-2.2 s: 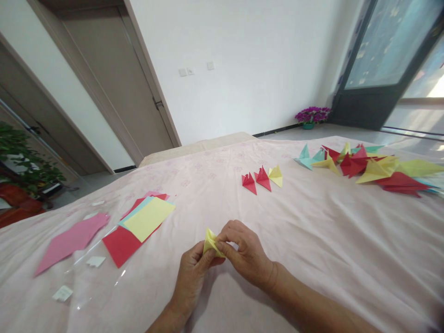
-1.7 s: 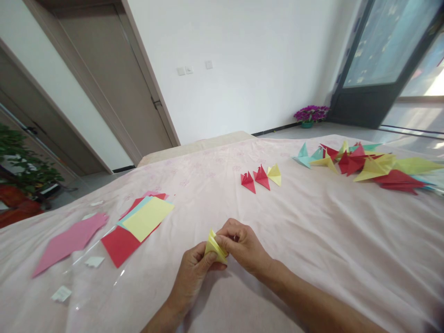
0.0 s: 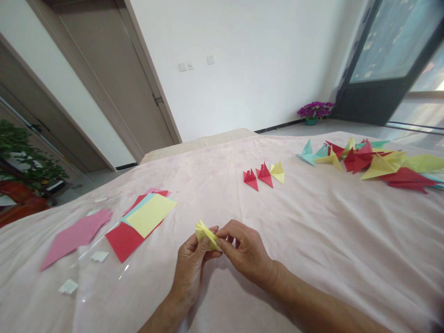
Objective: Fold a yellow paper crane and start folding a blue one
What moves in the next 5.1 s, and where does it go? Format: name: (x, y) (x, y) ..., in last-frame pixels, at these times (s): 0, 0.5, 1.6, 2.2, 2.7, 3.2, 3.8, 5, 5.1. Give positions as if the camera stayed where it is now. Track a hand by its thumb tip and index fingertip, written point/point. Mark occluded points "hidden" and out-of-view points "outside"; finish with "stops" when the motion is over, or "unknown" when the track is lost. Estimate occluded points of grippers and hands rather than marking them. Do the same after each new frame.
yellow paper crane: (207, 236) (206, 234) (208, 239) (208, 247) (210, 250) (206, 247) (213, 228) (219, 237) (220, 237)
left hand: (210, 237)/(213, 229) (209, 236)/(213, 227) (207, 238)/(203, 237) (206, 236)/(198, 237) (209, 230)/(210, 229) (205, 227)/(207, 233) (213, 233)/(211, 247) (215, 239)/(216, 234) (217, 240)/(221, 241)
right hand: (220, 240)/(216, 241) (215, 244)/(216, 243) (221, 240)/(220, 245) (221, 250)/(217, 253) (217, 242)/(218, 249) (212, 240)/(215, 249) (218, 229)/(218, 231) (226, 231)/(223, 210) (226, 231)/(223, 210)

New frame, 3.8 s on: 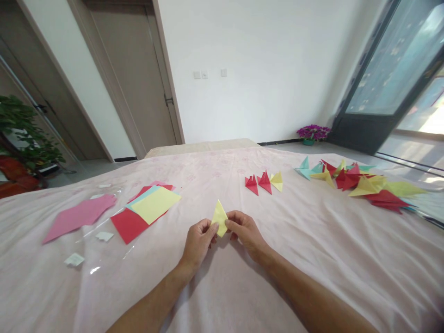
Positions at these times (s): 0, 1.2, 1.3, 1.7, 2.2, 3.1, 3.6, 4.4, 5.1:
yellow paper crane: (220, 219) (222, 230) (223, 229) (227, 228) (228, 237) (220, 228) (224, 228) stops
left hand: (219, 223)/(215, 236) (218, 231)/(220, 226) (220, 231)/(224, 234) (221, 237)/(230, 224) (233, 246)/(233, 222) (200, 219)/(203, 219) (220, 240)/(216, 232) (221, 226)/(221, 223) (222, 226)/(223, 225)
right hand: (224, 220)/(223, 223) (228, 225)/(227, 207) (228, 226)/(227, 207) (234, 219)/(231, 206) (236, 219)/(229, 209) (238, 215)/(230, 207) (237, 222)/(228, 209) (229, 221)/(227, 210) (233, 217)/(227, 220)

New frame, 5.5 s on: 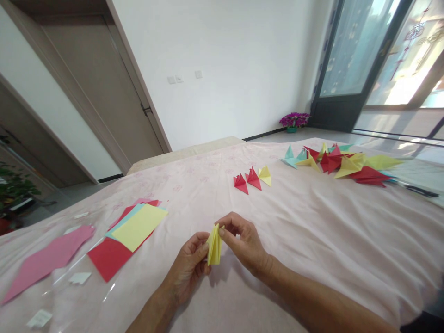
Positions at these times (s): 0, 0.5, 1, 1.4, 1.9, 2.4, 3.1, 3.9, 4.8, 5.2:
yellow paper crane: (214, 245) (215, 248) (214, 248) (213, 244) (213, 243) (207, 240) (207, 250) (206, 248) (210, 248) (209, 246)
left hand: (212, 243)/(213, 239) (213, 242)/(215, 241) (213, 243)/(215, 242) (212, 242)/(212, 238) (209, 241)/(208, 237) (197, 232)/(192, 224) (195, 243)/(199, 234) (204, 237)/(206, 236) (208, 237)/(208, 236) (210, 244)/(208, 236)
right hand: (221, 230)/(217, 230) (222, 231)/(221, 231) (221, 228)/(221, 233) (222, 228)/(218, 226) (223, 226)/(219, 229) (223, 233)/(216, 225) (231, 238)/(216, 233) (218, 236)/(213, 235) (216, 234)/(214, 240) (216, 233)/(217, 240)

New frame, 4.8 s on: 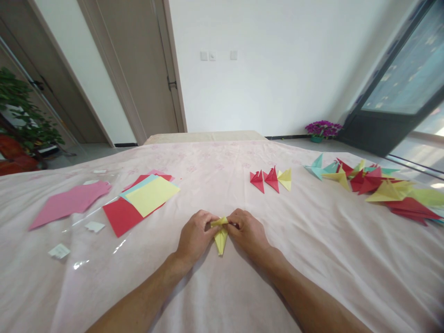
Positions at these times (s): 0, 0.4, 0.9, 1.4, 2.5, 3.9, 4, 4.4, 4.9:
yellow paper crane: (221, 235) (220, 233) (219, 236) (219, 235) (224, 241) (219, 212) (218, 212) (223, 216) (219, 224)
left hand: (219, 224)/(220, 223) (220, 231)/(219, 223) (216, 232)/(215, 228) (214, 227)/(215, 230) (211, 232)/(224, 225) (213, 214)/(217, 217) (214, 214)/(217, 216) (222, 220)/(221, 214) (232, 242)/(215, 215)
right hand: (227, 223)/(224, 229) (228, 222)/(228, 230) (229, 226)/(225, 228) (227, 225)/(225, 227) (233, 231)/(222, 232) (228, 223)/(220, 215) (227, 224)/(221, 218) (232, 230)/(223, 221) (236, 229)/(227, 221)

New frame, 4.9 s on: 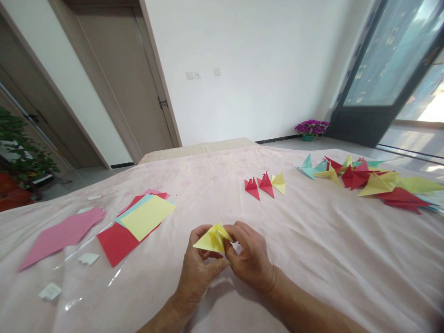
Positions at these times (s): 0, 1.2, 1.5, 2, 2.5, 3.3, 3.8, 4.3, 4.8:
yellow paper crane: (214, 240) (223, 237) (223, 242) (216, 239) (217, 236) (212, 242) (215, 244) stops
left hand: (228, 257)/(209, 230) (213, 245)/(213, 232) (215, 241)/(214, 244) (218, 240)/(216, 246) (220, 244)/(218, 242) (217, 249)/(213, 247) (215, 249)/(215, 240) (214, 248)/(215, 242) (216, 247)/(216, 247)
right hand: (231, 242)/(221, 236) (230, 245)/(229, 241) (227, 249)/(224, 244) (222, 244)/(222, 240) (222, 241)/(224, 242) (219, 252)/(219, 249) (225, 246)/(221, 247) stops

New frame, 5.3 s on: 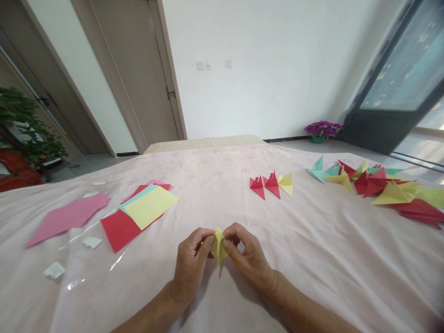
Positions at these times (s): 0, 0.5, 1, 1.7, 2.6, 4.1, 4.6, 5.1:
yellow paper crane: (219, 247) (222, 250) (222, 254) (225, 255) (223, 248) (220, 234) stops
left hand: (214, 236)/(219, 239) (217, 236)/(217, 246) (217, 237)/(218, 243) (226, 250)/(223, 248) (221, 245)/(222, 245) (219, 234)/(215, 238) (222, 235)/(217, 241) (227, 244)/(222, 234)
right hand: (225, 241)/(222, 243) (225, 238)/(226, 247) (224, 239)/(226, 247) (226, 243)/(230, 250) (225, 240)/(226, 247) (224, 238)/(222, 239) (223, 237)/(222, 236) (226, 236)/(222, 225)

